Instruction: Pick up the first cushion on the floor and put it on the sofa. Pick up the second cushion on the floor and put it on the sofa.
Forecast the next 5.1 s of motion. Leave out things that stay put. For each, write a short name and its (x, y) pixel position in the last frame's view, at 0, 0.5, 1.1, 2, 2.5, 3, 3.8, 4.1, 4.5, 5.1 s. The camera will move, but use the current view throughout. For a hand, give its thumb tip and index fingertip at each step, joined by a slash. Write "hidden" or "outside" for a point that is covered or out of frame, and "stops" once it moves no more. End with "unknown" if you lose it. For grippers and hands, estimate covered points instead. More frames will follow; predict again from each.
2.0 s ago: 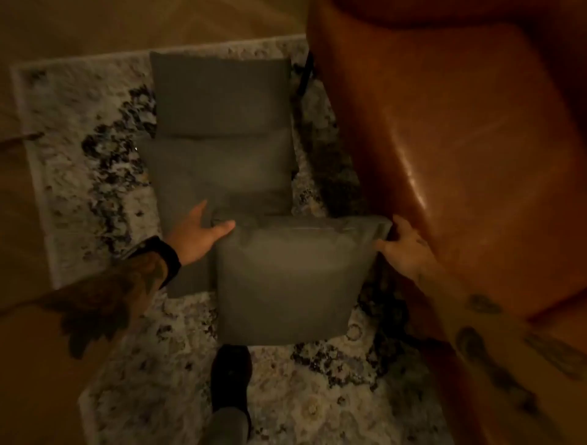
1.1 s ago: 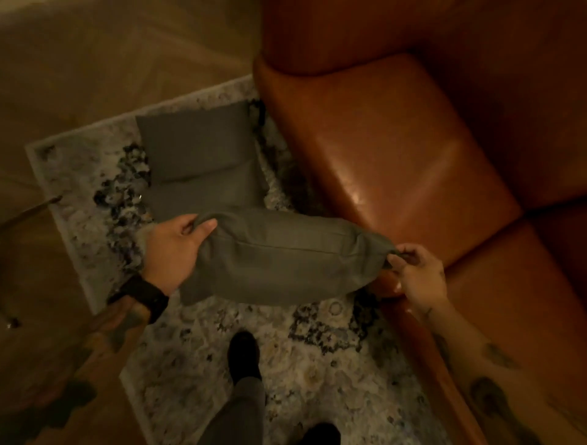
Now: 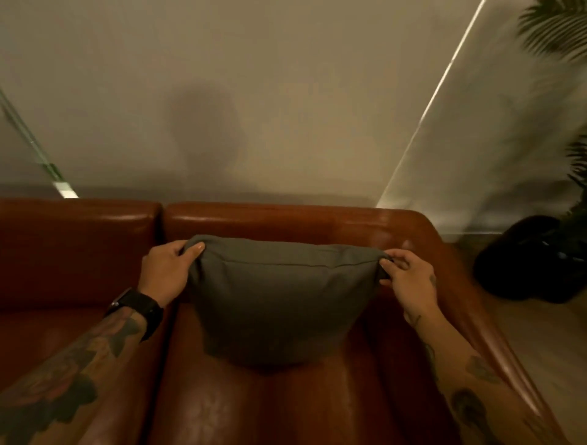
gray square cushion: (283, 298) (334, 286) (330, 280) (339, 282) stops
left hand: (203, 243)/(204, 246) (286, 232)/(281, 236) (295, 268)/(308, 242) (82, 322)/(71, 304) unknown
right hand: (383, 260)/(382, 254) (418, 246)/(415, 244) (363, 268)/(380, 244) (202, 243)/(210, 223) outside outside outside outside outside outside

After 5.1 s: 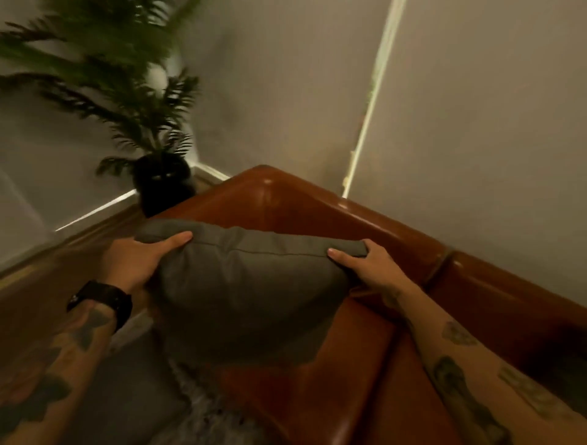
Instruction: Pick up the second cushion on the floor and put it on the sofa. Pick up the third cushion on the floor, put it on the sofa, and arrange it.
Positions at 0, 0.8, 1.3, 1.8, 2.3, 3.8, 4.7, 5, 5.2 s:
gray square cushion: (252, 289) (458, 336) (447, 320) (436, 308) stops
gray square cushion: (124, 395) (124, 395) (124, 395) (124, 395) (124, 395) (125, 388) (79, 366) (25, 326) (9, 284)
left hand: (192, 232)/(175, 238) (471, 263)/(439, 266) (445, 286)/(421, 257) (432, 260)/(419, 233) (238, 279)/(229, 268) (72, 443)/(58, 444) outside outside outside
right hand: (328, 250)/(344, 249) (582, 331)/outside (540, 308)/(550, 313) (516, 280)/(519, 269) (307, 262)/(308, 244) (167, 386)/(176, 381) (119, 321)/(136, 311) (61, 279)/(91, 264) (54, 236)/(71, 225)

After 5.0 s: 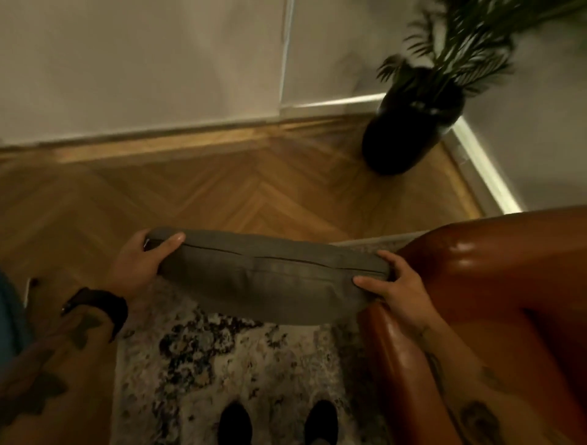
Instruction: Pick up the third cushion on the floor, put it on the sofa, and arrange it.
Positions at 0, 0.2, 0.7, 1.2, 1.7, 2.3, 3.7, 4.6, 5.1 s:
gray square cushion: (271, 275) (299, 244) outside hidden outside outside outside outside outside
left hand: (178, 232)/(173, 232) (183, 182)/(169, 162) (585, 153)/(521, 51) unknown
right hand: (357, 279)/(373, 253) (427, 249)/(444, 229) outside unknown

